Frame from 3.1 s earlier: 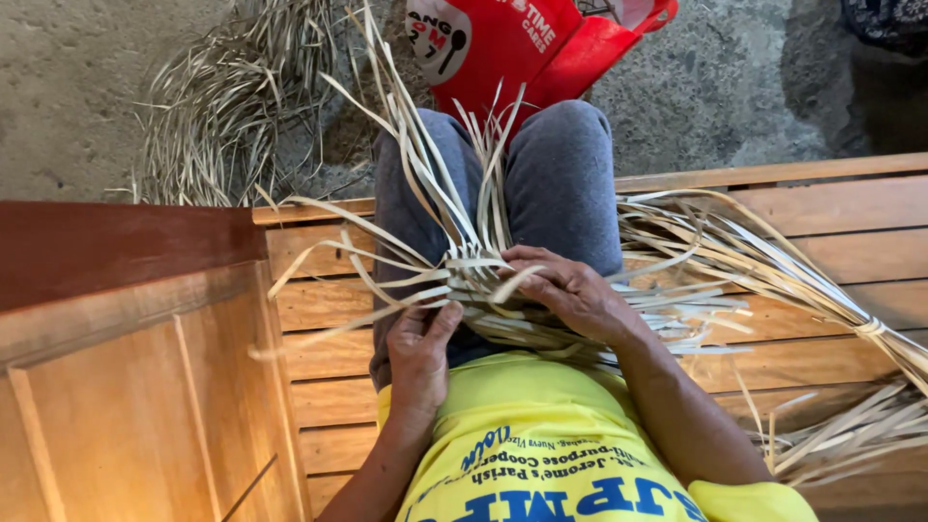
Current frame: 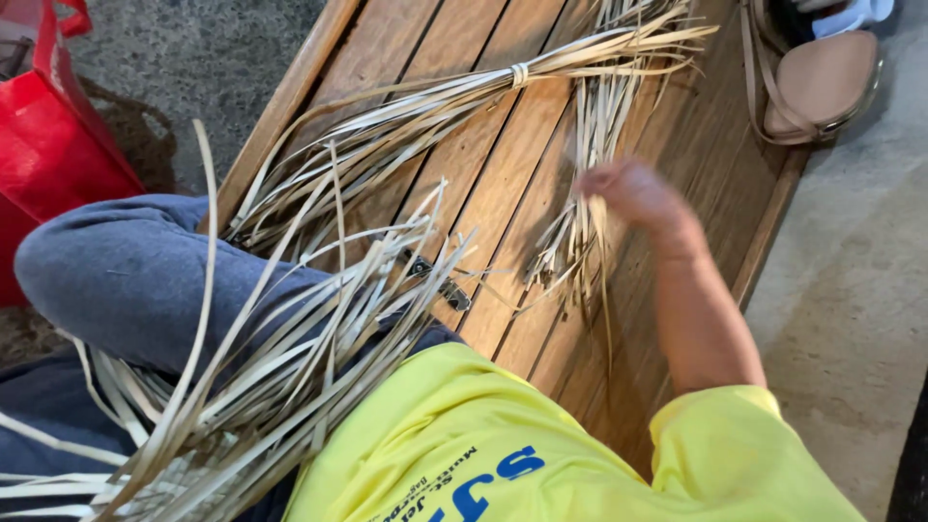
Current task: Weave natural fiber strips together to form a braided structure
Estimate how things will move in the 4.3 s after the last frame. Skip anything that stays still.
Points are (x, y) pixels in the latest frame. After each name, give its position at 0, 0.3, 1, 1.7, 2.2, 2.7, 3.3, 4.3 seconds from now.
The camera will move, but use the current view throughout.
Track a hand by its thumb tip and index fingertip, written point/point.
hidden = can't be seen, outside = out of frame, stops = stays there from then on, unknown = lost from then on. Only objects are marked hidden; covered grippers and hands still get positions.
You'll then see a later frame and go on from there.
partly woven palm fiber piece: hidden hidden outside outside outside (210, 484) (221, 470) (224, 444)
right hand: (582, 189)/(573, 194) (493, 270)/(442, 246) (219, 368)/(214, 362) outside outside outside outside (126, 511)/(133, 489)

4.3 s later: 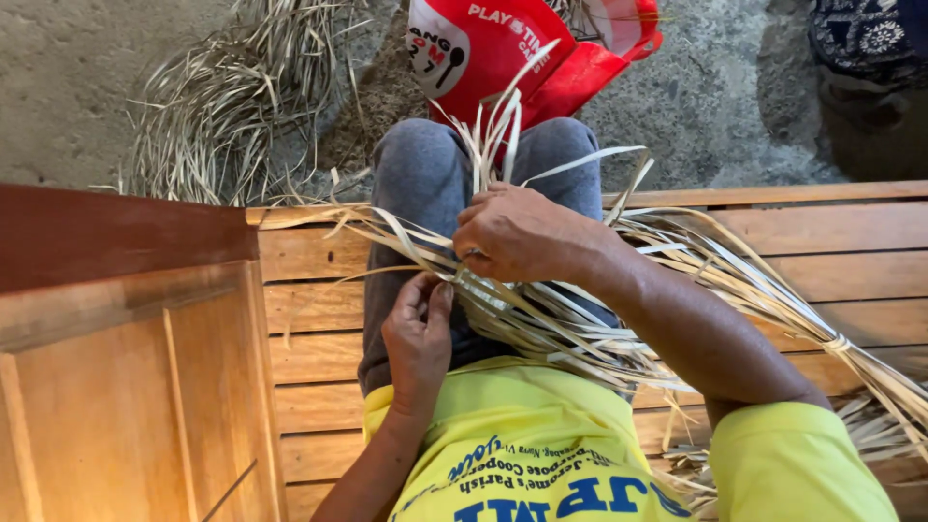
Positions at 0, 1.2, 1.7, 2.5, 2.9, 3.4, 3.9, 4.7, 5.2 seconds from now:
left hand: (445, 289)/(440, 279) (457, 279)/(458, 281) (446, 275)/(445, 267) (455, 268)/(457, 266) (459, 268)/(461, 265) (455, 275)/(449, 276) (453, 266)/(457, 259) (448, 254)/(452, 258) (458, 266)/(450, 268)
right hand: (465, 265)/(474, 260) (436, 276)/(442, 270) (433, 294)/(455, 273) (471, 280)/(491, 286) (480, 288)/(499, 281) (433, 263)/(447, 258) (450, 263)/(465, 251) (474, 268)/(494, 260) (434, 266)/(463, 260)

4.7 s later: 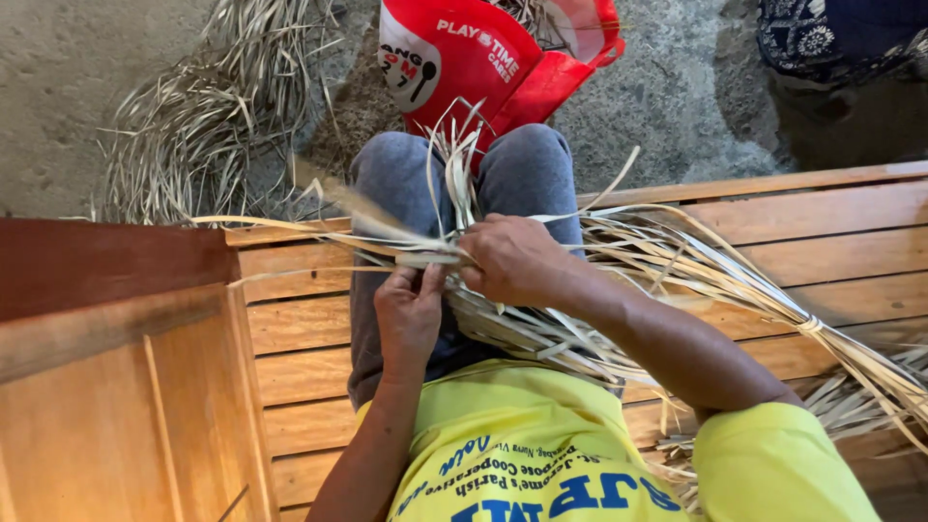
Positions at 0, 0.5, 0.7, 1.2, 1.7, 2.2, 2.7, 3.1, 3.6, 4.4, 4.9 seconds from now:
left hand: (432, 262)/(436, 266) (442, 273)/(435, 275) (444, 266)/(435, 270) (443, 244)/(442, 264) (436, 260)/(424, 262) (434, 259)/(431, 251) (437, 254)/(436, 257) (436, 253)/(431, 251) (437, 267)/(430, 270) (437, 248)/(431, 243) (434, 252)/(432, 251)
right hand: (458, 274)/(478, 265) (419, 273)/(447, 266) (439, 244)/(431, 235) (444, 241)/(453, 234) (421, 248)/(432, 238) (451, 278)/(449, 256) (454, 256)/(472, 240) (458, 261)/(478, 242) (421, 270)/(425, 255) (436, 245)/(447, 223) (436, 239)/(428, 234)

